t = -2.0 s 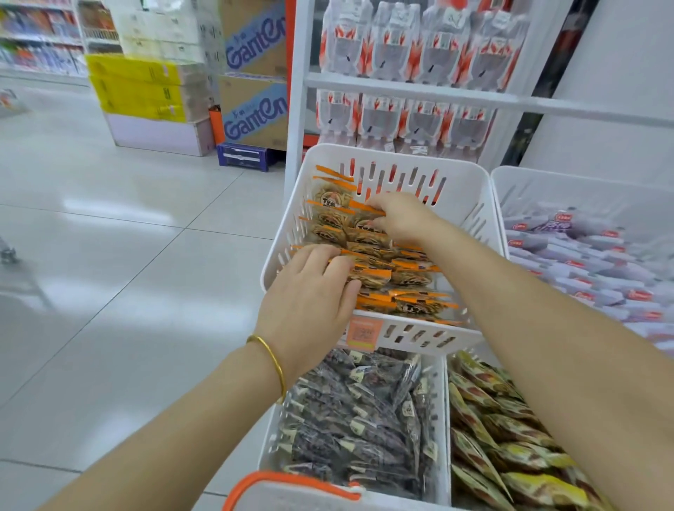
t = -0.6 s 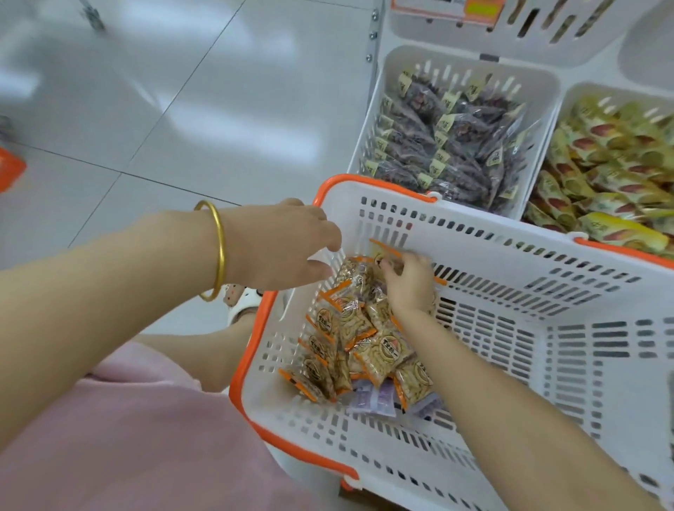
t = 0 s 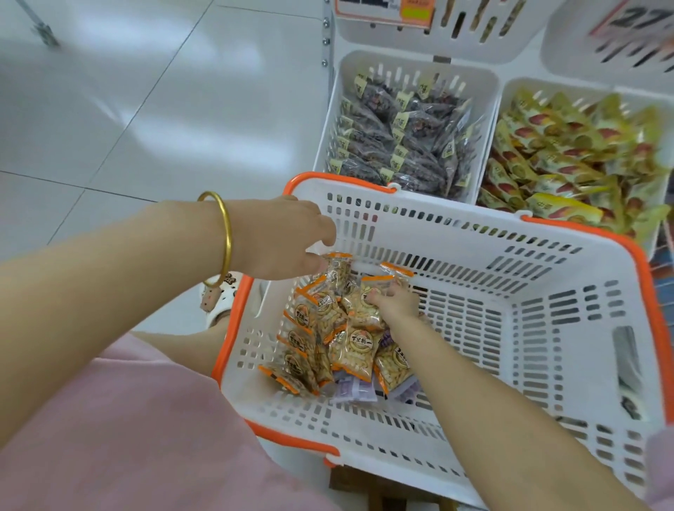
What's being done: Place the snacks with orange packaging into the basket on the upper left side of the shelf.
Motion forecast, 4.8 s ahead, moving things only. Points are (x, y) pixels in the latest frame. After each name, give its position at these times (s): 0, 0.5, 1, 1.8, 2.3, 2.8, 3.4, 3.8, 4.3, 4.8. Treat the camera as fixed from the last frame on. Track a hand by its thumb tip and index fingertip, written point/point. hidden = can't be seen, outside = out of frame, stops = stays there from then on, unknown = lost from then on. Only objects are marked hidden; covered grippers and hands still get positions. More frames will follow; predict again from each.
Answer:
pair of orange-edged snack packets: (373, 299) (406, 242) (457, 195) outside outside outside hidden hidden hidden hidden
pair of orange-edged snack packets: hidden (436, 346) (436, 346) (436, 346) (436, 346) (436, 346) (436, 346) (424, 338) (410, 301) (403, 289)
left hand: (334, 250)/(335, 233) (380, 222)/(370, 196) (422, 175)/(422, 185) outside outside outside (398, 244)/(399, 203) (410, 289)/(411, 257) (399, 295)/(401, 270) (396, 284)/(395, 266)
right hand: (368, 294)/(373, 300) (409, 242)/(429, 252) (497, 182)/(501, 176) outside outside outside (433, 255)/(411, 248) (424, 332)/(448, 321) (419, 317)/(421, 302) (406, 293)/(413, 290)

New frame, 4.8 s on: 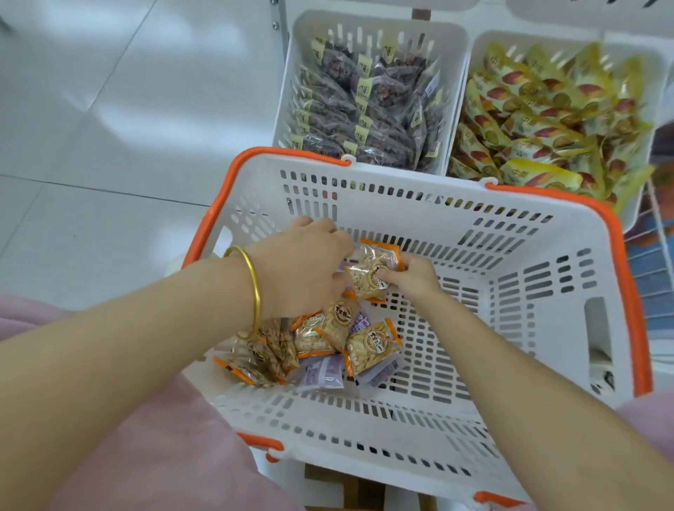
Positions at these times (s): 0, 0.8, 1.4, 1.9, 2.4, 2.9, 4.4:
pair of orange-edged snack packets: (373, 271) (415, 207) outside outside outside outside hidden
left hand: (348, 265)/(351, 246) (400, 142)/(419, 169) outside outside outside outside (343, 152)/(361, 163)
right hand: (377, 275)/(384, 272) (427, 198)/(451, 173) outside outside outside outside (372, 194)/(362, 188)

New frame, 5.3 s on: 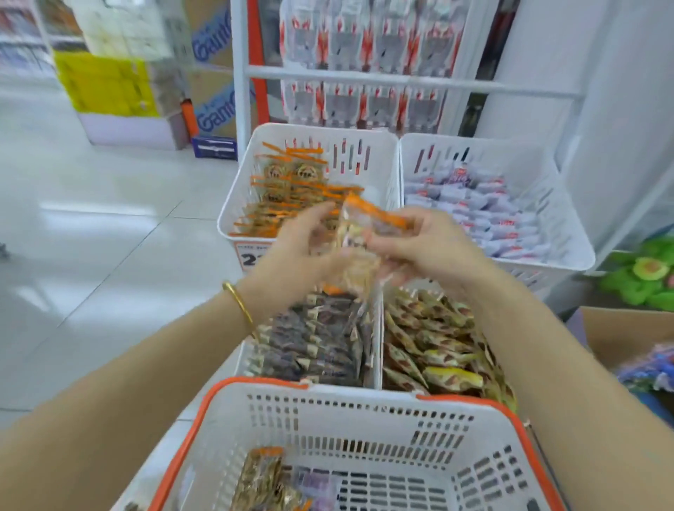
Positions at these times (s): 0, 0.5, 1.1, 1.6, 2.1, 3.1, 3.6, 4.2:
pair of orange-edged snack packets: (360, 244) (340, 163) (338, 171) hidden hidden (340, 176) stops
pair of orange-edged snack packets: hidden hidden hidden hidden outside (378, 432) (368, 390) (383, 209)
left hand: (357, 249)/(347, 208) (321, 214)/(320, 194) (322, 210)/(318, 188) (265, 398)/(275, 364) outside/(233, 482) (337, 396)/(355, 411) (366, 413)/(367, 350) (348, 228)/(350, 215)
right hand: (365, 245)/(366, 229) (350, 156)/(347, 147) (355, 143)/(350, 168) (307, 373)/(292, 376) outside (414, 415)/(412, 399) (379, 376)/(376, 328) (396, 186)/(409, 180)

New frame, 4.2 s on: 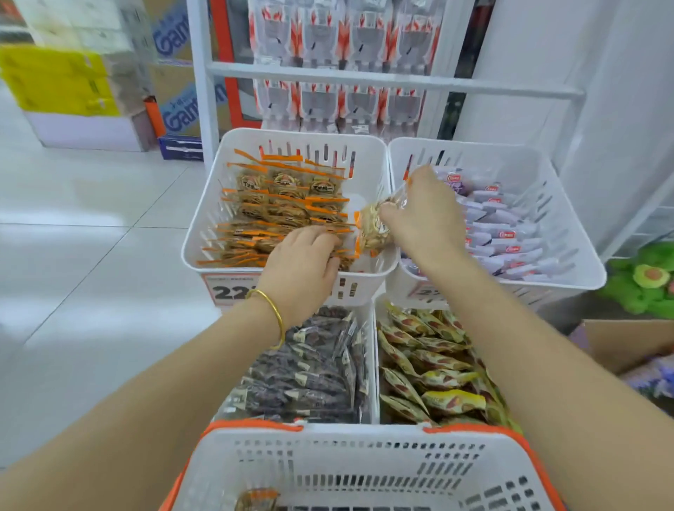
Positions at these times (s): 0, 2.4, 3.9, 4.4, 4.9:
pair of orange-edged snack packets: (375, 227) hidden (368, 257) stops
pair of orange-edged snack packets: (257, 500) outside (359, 390) (366, 189) (355, 205)
left hand: (337, 252)/(338, 234) outside (372, 462)/(361, 418) (342, 237)/(329, 201) (345, 233)/(344, 213)
right hand: (390, 202)/(405, 195) outside (374, 429)/(371, 355) (388, 160)/(387, 152) (376, 189)/(360, 166)

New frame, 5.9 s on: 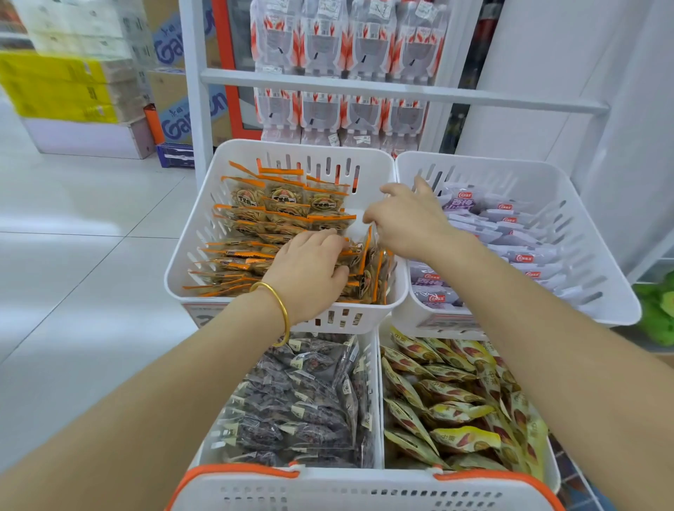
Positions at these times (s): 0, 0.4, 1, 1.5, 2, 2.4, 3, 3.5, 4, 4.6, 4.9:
pair of orange-edged snack packets: outside outside outside outside outside outside outside outside (412, 297) (362, 225) (356, 234)
left hand: (345, 258)/(348, 235) (355, 260)/(371, 244) outside outside outside outside (377, 460)/(407, 486) outside/(415, 482) (340, 290)/(313, 246) (350, 260)/(335, 243) (347, 258)/(331, 243)
right hand: (385, 215)/(361, 213) (385, 220)/(363, 211) outside outside outside outside outside/(455, 500) (428, 494)/(442, 489) (421, 283)/(435, 271) (385, 196)/(381, 178) (363, 216)/(367, 214)

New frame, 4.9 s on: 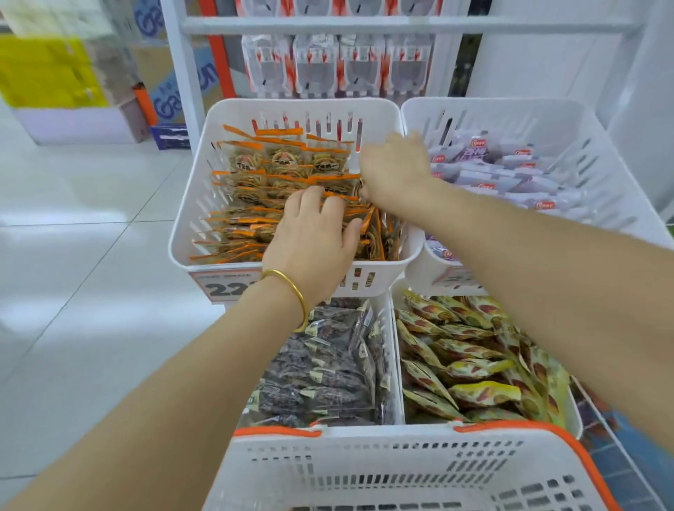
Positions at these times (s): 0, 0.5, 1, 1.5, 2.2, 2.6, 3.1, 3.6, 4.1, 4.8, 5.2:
pair of orange-edged snack packets: outside outside outside outside outside outside outside (407, 157) (366, 138) (363, 156) hidden
left hand: (355, 215)/(337, 203) (358, 465)/(342, 413) outside outside outside (380, 468)/(387, 496) outside/(415, 482) (358, 172)/(327, 142) (348, 180)/(340, 160) (346, 186)/(335, 161) (353, 464)/(348, 391)
right hand: (369, 172)/(373, 170) (420, 391)/(399, 392) outside outside outside outside (437, 480)/(442, 419) (414, 143)/(432, 117) (382, 113)/(381, 95) (377, 142)/(370, 152) (415, 376)/(375, 354)

